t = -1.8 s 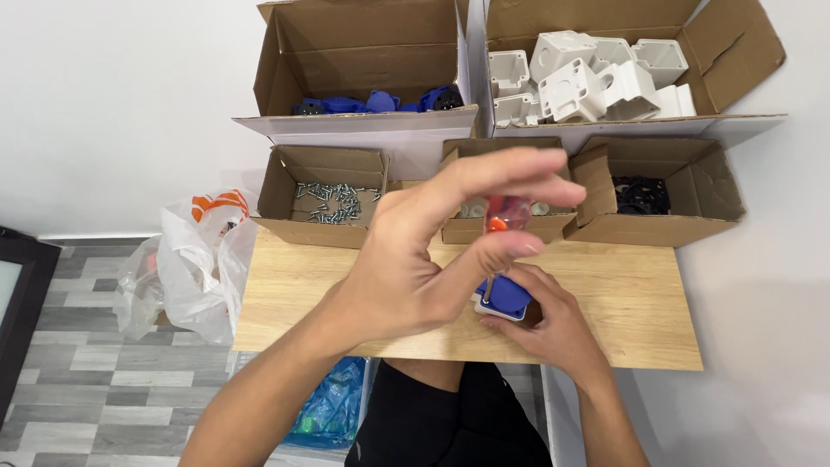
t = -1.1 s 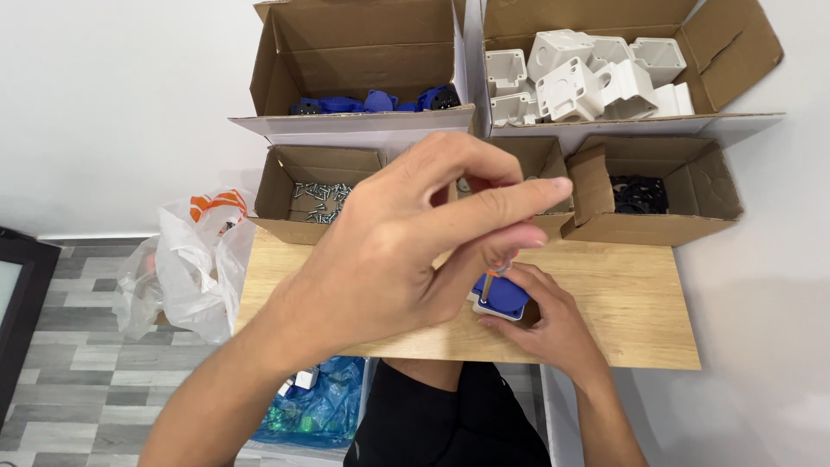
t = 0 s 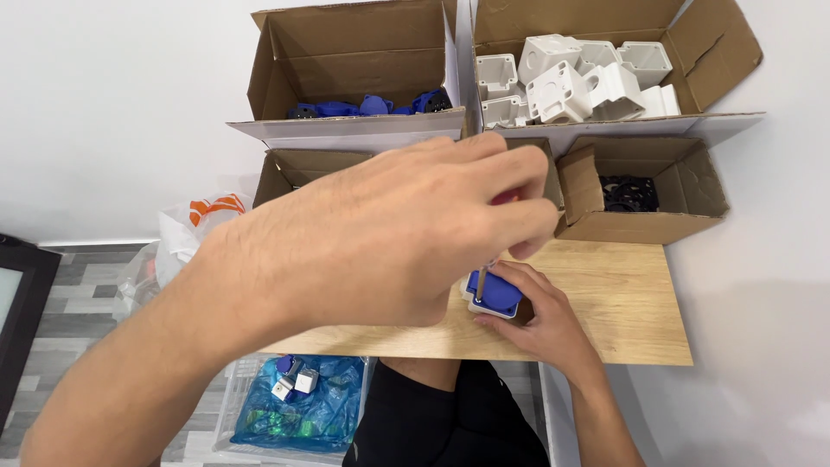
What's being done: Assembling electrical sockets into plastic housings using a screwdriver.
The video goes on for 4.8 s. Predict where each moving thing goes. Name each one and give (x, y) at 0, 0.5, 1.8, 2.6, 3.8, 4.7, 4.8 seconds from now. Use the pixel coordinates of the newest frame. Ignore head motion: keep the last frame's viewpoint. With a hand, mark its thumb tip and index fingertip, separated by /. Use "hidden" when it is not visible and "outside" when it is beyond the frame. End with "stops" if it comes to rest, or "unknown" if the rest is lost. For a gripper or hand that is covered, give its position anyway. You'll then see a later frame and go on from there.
orange-handled screwdriver: (486, 263) (478, 284) (474, 292) (533, 205) (489, 261) (512, 236) (521, 232)
left hand: (432, 242)/(485, 257) (542, 231)/(495, 194) (478, 263)/(479, 261) (475, 247)/(532, 238) (498, 324)/(512, 254) (519, 258)/(532, 230) (548, 258)/(524, 199)

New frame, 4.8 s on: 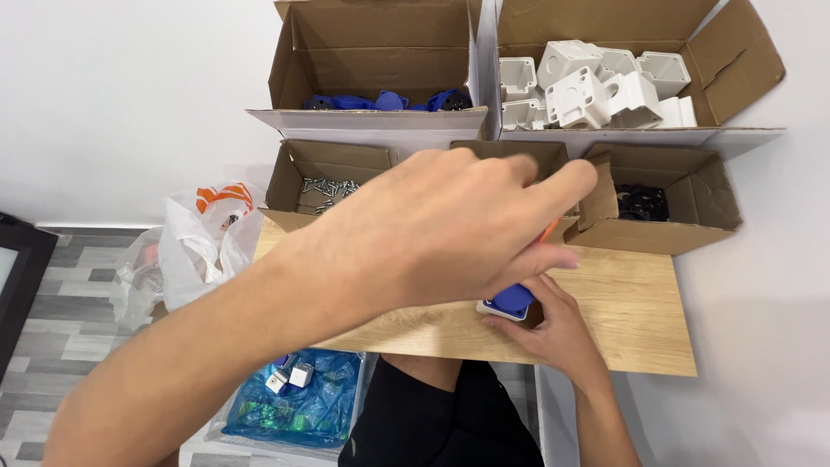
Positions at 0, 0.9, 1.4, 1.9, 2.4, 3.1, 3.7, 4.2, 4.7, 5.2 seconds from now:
orange-handled screwdriver: (547, 233) (499, 284) (524, 245) (520, 217) (127, 111) (287, 130) (268, 136) (221, 166) (216, 191) (288, 176)
left hand: (574, 261)/(552, 201) (476, 241)/(515, 263) (530, 269)/(578, 196) (536, 249)/(575, 163) (252, 120)/(168, 58) (315, 134)/(275, 99) (308, 140)/(251, 102) (256, 165)/(167, 141) (247, 184)/(150, 163) (314, 179)/(264, 150)
right hand: (483, 315)/(495, 281) (484, 319)/(500, 274) (485, 314)/(499, 271) (487, 320)/(497, 277) (488, 325)/(493, 271) (484, 319)/(499, 266) stops

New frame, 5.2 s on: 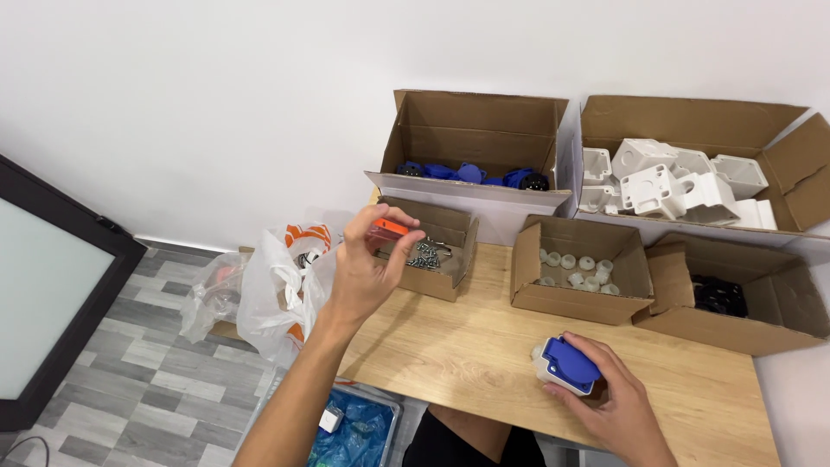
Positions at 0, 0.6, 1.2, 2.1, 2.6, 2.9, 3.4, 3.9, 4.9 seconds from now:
orange-handled screwdriver: (397, 232) (388, 234) (339, 321) (404, 397) (411, 396) (412, 399) (391, 383) (460, 350) (641, 331)
blue socket in white housing: (567, 366) (566, 366) (569, 364) (566, 365) (566, 365) (566, 365) (566, 365) (564, 353) (564, 336)
small metal screw: hidden hidden (492, 313) hidden hidden hidden hidden (601, 370) hidden
left hand: (414, 237)/(387, 210) (407, 235)/(371, 211) (329, 318)/(256, 308) (382, 386)/(335, 366) (392, 386)/(345, 365) (394, 388)/(348, 367) (372, 382)/(308, 349) (459, 365)/(387, 330) (662, 378)/(700, 341)
right hand: (548, 393)/(561, 337) (549, 392)/(562, 337) (556, 393)/(581, 336) (530, 445)/(536, 434) (537, 443)/(537, 429) (539, 447)/(536, 435) (564, 446)/(600, 393) (549, 389)/(565, 328) (572, 379)/(567, 329)

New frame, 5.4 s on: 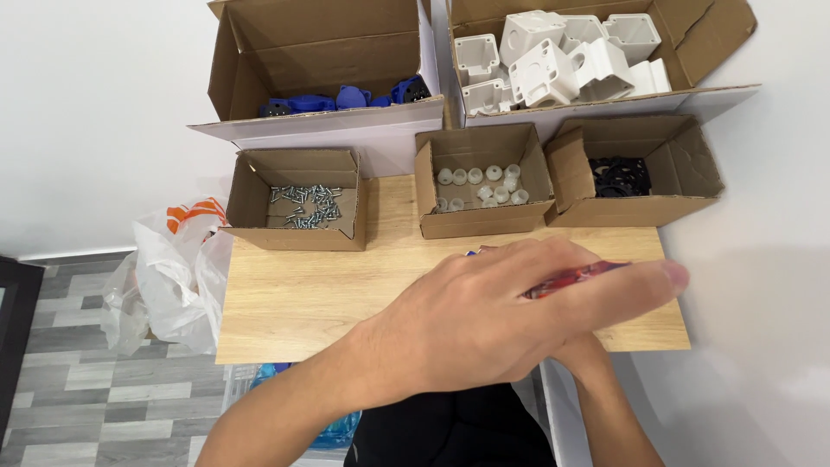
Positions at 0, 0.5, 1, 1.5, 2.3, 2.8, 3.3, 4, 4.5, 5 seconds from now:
orange-handled screwdriver: (564, 279) (581, 271) (555, 269) (571, 272) (516, 285) (504, 288) (504, 283) (486, 289) (487, 288) (494, 286)
blue socket in white housing: (473, 254) (480, 268) (490, 289) (497, 294) (443, 296) stops
left hand: (573, 304)/(665, 281) (592, 298)/(629, 197) (552, 328)/(533, 214) (507, 311)/(529, 274) (469, 314)/(461, 272) stops
right hand: (519, 303)/(519, 234) (675, 347)/(716, 232) (587, 280)/(592, 254) (565, 280)/(620, 234) (550, 290)/(523, 227) (485, 303)/(504, 240) (516, 293)/(520, 236) (511, 297)/(491, 243) (487, 309)/(475, 235) (478, 308)/(487, 244)

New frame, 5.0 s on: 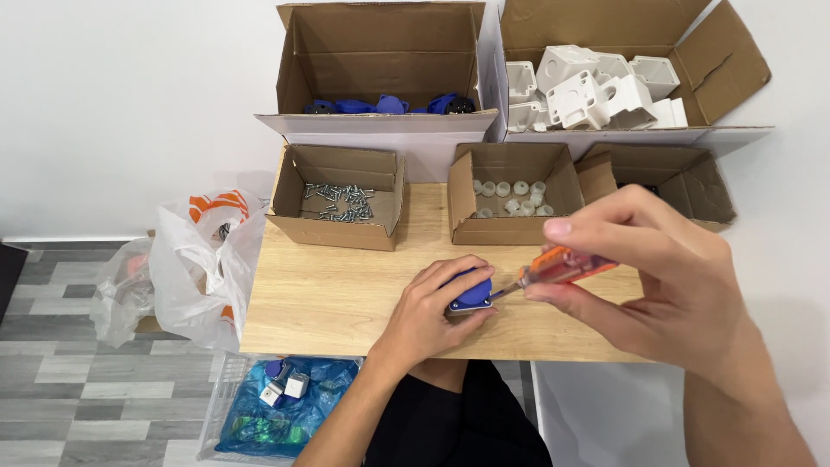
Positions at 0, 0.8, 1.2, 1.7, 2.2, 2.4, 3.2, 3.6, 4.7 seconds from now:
orange-handled screwdriver: (555, 269) (544, 262) (551, 257) (554, 265) (550, 258) (548, 258) (547, 260) (549, 264) (541, 281)
right hand: (532, 291)/(556, 228) (545, 273)/(551, 231) (562, 273)/(555, 205) (540, 286)/(558, 218) (567, 281)/(544, 199) (560, 273)/(545, 206) (559, 281)/(548, 201) (519, 287)/(544, 225) (546, 298)/(534, 235)

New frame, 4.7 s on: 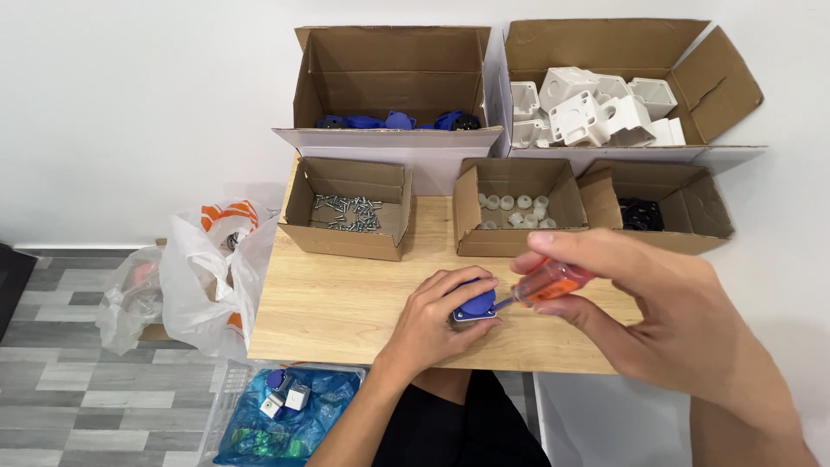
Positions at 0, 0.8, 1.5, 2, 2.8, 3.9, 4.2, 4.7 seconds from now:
orange-handled screwdriver: (542, 285) (548, 270) (547, 268) (550, 277) (550, 283) (595, 287) (628, 259) (425, 177)
right hand: (547, 303)/(535, 241) (559, 290)/(548, 216) (552, 295)/(552, 209) (526, 298)/(548, 236) (524, 311)/(554, 241) (587, 328)/(608, 243) (658, 235)/(638, 228) (430, 189)/(449, 154)

